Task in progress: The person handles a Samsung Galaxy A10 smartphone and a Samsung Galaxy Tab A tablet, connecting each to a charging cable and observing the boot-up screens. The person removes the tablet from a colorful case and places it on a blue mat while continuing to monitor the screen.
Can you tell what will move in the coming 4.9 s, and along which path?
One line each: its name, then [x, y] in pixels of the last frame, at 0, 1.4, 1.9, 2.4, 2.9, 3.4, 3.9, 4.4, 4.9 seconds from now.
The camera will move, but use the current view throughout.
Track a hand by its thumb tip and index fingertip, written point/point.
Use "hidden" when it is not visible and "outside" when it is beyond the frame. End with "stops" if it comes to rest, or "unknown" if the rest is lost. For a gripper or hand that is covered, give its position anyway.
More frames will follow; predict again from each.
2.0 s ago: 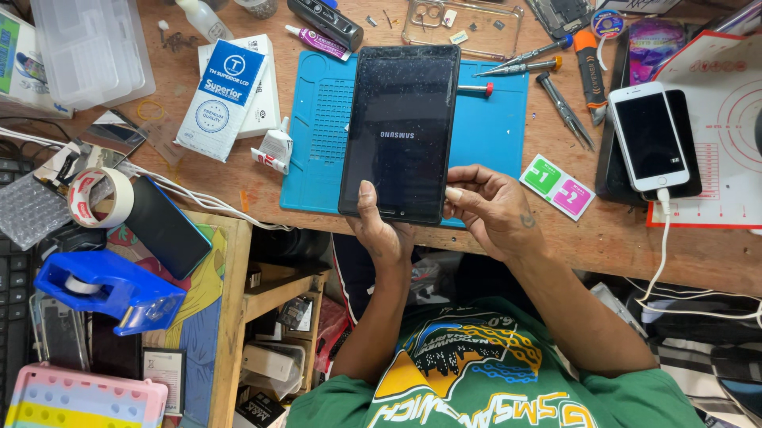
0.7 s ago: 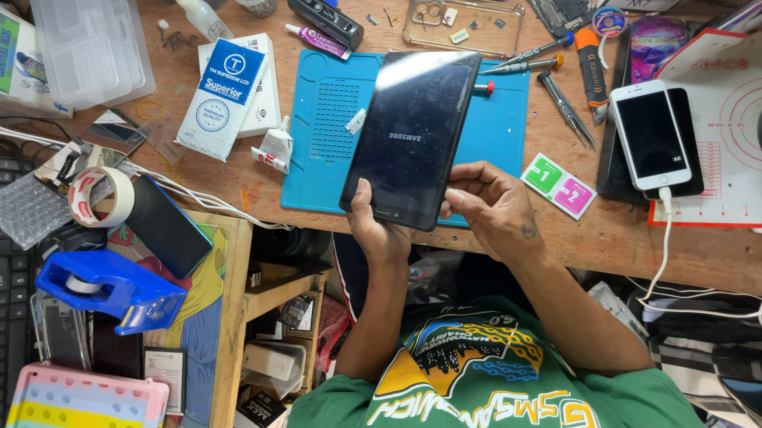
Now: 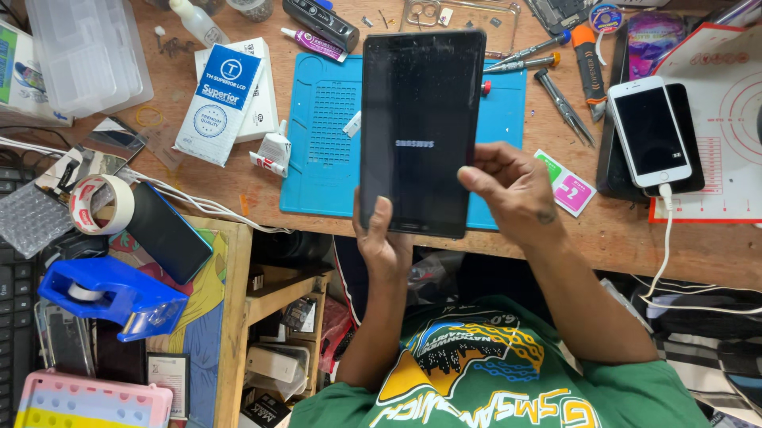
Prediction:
black Samsung tablet: [418, 134] [379, 151] [370, 147] [367, 145] [370, 148] [372, 148] [378, 147] [378, 147] [389, 140]
thin metal SIM ejector pin: hidden hidden hidden [466, 181] [463, 180] [449, 181] [454, 181] [453, 179] [459, 166]
left hand: [384, 203]/[372, 178] [390, 192]/[379, 167] [387, 180]/[370, 162] [385, 178]/[369, 162] [387, 182]/[374, 164] [389, 184]/[378, 167] [398, 182]/[384, 171] [401, 180]/[388, 171] [407, 166]/[378, 142]
right hand: [467, 173]/[463, 155] [473, 176]/[475, 159] [464, 181]/[473, 177] [474, 187]/[484, 183] [476, 181]/[477, 173] [461, 183]/[463, 175] [472, 181]/[464, 176] [483, 171]/[463, 172] [470, 164]/[466, 161]

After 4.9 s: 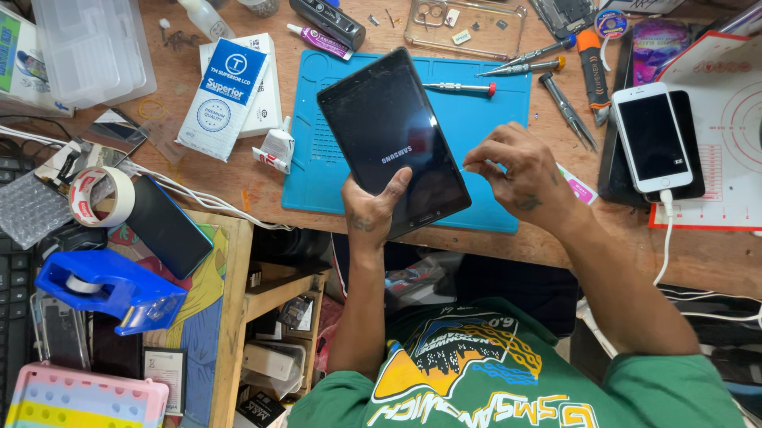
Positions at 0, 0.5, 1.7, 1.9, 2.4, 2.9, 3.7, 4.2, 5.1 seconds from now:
black Samsung tablet: [393, 143] [400, 145] [400, 145] [401, 145] [403, 146] [408, 150] [403, 150] [407, 151] [411, 151]
thin metal SIM ejector pin: [462, 170] [462, 175] [477, 177] hidden hidden hidden hidden hidden hidden
left hand: [411, 169]/[382, 145] [417, 167]/[399, 152] [414, 168]/[402, 157] stops
right hand: [473, 168]/[470, 165] [471, 171]/[469, 171] [480, 171]/[475, 154] [469, 181]/[467, 163] [466, 182]/[466, 170] [471, 186]/[467, 175] [463, 189]/[467, 197] [467, 190]/[471, 201] [473, 191]/[477, 196]

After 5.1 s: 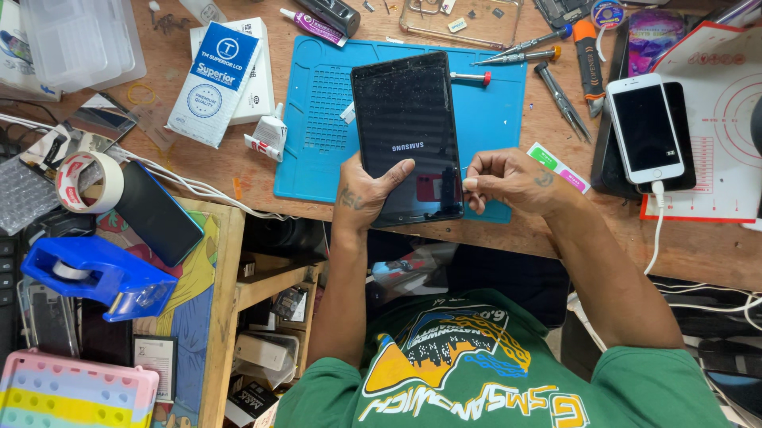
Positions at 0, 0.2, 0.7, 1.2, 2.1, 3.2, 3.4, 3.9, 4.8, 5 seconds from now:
black Samsung tablet: [406, 139] [405, 138] [405, 139] [405, 140] [432, 156] [419, 164] [422, 165] [433, 170] [431, 160] [428, 168]
small black SIM card tray: hidden [464, 188] [464, 185] [467, 185] hidden [285, 84] [281, 87] [290, 86] stops
left hand: [414, 162]/[401, 149] [411, 160]/[399, 145] [411, 160]/[399, 147] [410, 161]/[399, 147] [438, 176]/[422, 148] [421, 183]/[408, 146] [422, 184]/[407, 146] [421, 200]/[417, 151] [344, 153]/[351, 126] [345, 140]/[354, 116]
right hand: [468, 181]/[471, 186] [469, 182]/[469, 177] [468, 184]/[462, 176] [475, 187]/[461, 176] [421, 145]/[422, 132] [294, 60]/[287, 67] [282, 71]/[277, 73] [406, 85]/[406, 63] [514, 123]/[496, 116] [502, 145]/[484, 137]

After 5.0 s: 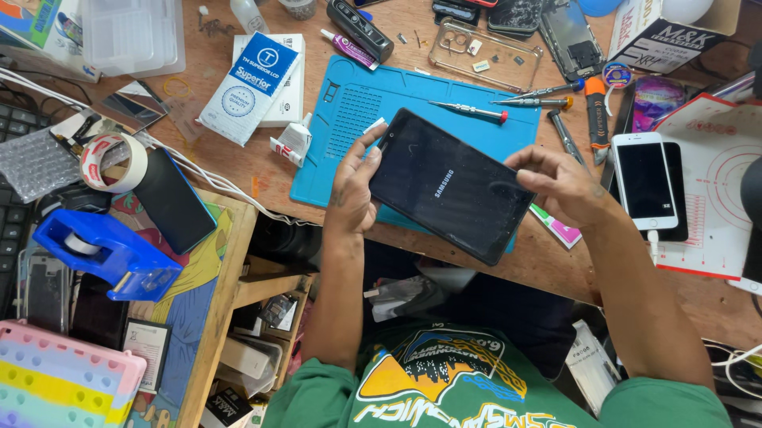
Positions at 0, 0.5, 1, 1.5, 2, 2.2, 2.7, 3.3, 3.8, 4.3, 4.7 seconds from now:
black Samsung tablet: [450, 185] [449, 171] [459, 157] [476, 132] [474, 134] [473, 137] [467, 141] [467, 141] [461, 150] [457, 156] [448, 165]
left hand: [376, 149]/[388, 128] [385, 130]/[393, 117] [417, 169]/[422, 125] [484, 222]/[468, 155] [472, 224]/[463, 158] [468, 208]/[463, 161] [453, 199]/[453, 171] [448, 197]/[448, 178] [435, 185]/[440, 168] [425, 179]/[424, 153] [399, 166]/[410, 162]
right hand: [523, 173]/[505, 164] [465, 224]/[493, 142] [486, 185]/[485, 135] [504, 163]/[489, 132] [495, 168]/[500, 132] [493, 170]/[498, 133] [488, 174]/[503, 133] [484, 178]/[507, 131] [475, 183]/[501, 132] [470, 193]/[495, 132] [464, 199]/[486, 141]

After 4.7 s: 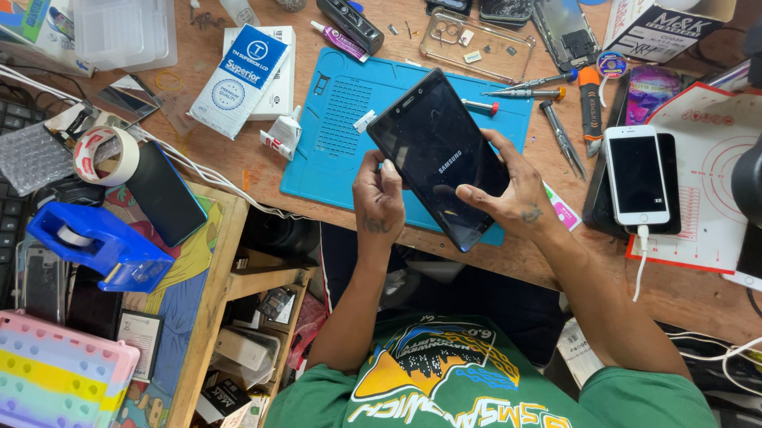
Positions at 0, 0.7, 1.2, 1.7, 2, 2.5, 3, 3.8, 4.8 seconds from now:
black Samsung tablet: [441, 159] [440, 169] [449, 172] [464, 176] [470, 179] [468, 178] [451, 154] [461, 136] [455, 138]
left hand: [390, 160]/[402, 157] [370, 152]/[374, 131] [373, 170]/[382, 159] [384, 179]/[396, 159] [397, 190]/[405, 166] [389, 181]/[403, 163] [445, 206]/[431, 153] [453, 216]/[442, 163] [440, 205]/[431, 166]
right hand: [457, 194]/[479, 135] [455, 206]/[474, 139] [465, 204]/[484, 136] [478, 197]/[493, 141] [486, 186]/[498, 138] [486, 175]/[492, 137] [491, 180]/[482, 134] [479, 180]/[494, 120] [471, 187]/[491, 123]

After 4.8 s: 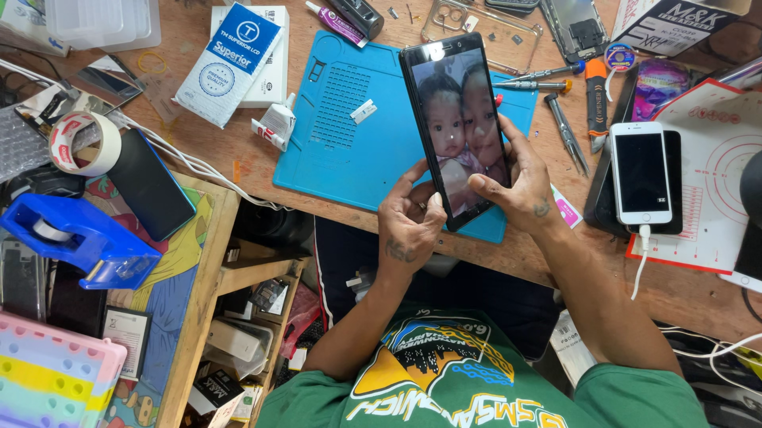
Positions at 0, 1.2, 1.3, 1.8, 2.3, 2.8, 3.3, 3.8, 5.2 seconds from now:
black Samsung tablet: [456, 130] [458, 131] [458, 134] [462, 129] [465, 142] [497, 138] [499, 139] [504, 136] [513, 129]
left hand: [440, 199]/[431, 158] [446, 210]/[434, 150] [448, 213]/[437, 148] [450, 221]/[437, 147] [418, 227]/[421, 157] [435, 211]/[439, 168] [439, 215]/[440, 173] [445, 208]/[445, 171] [462, 206]/[438, 161]
right hand: [472, 181]/[493, 114] [472, 178]/[496, 116] [473, 177]/[493, 119] [481, 170]/[493, 116] [522, 147]/[487, 138] [545, 134]/[512, 111] [548, 132]/[510, 116] [550, 130]/[500, 115] [561, 131]/[502, 118]

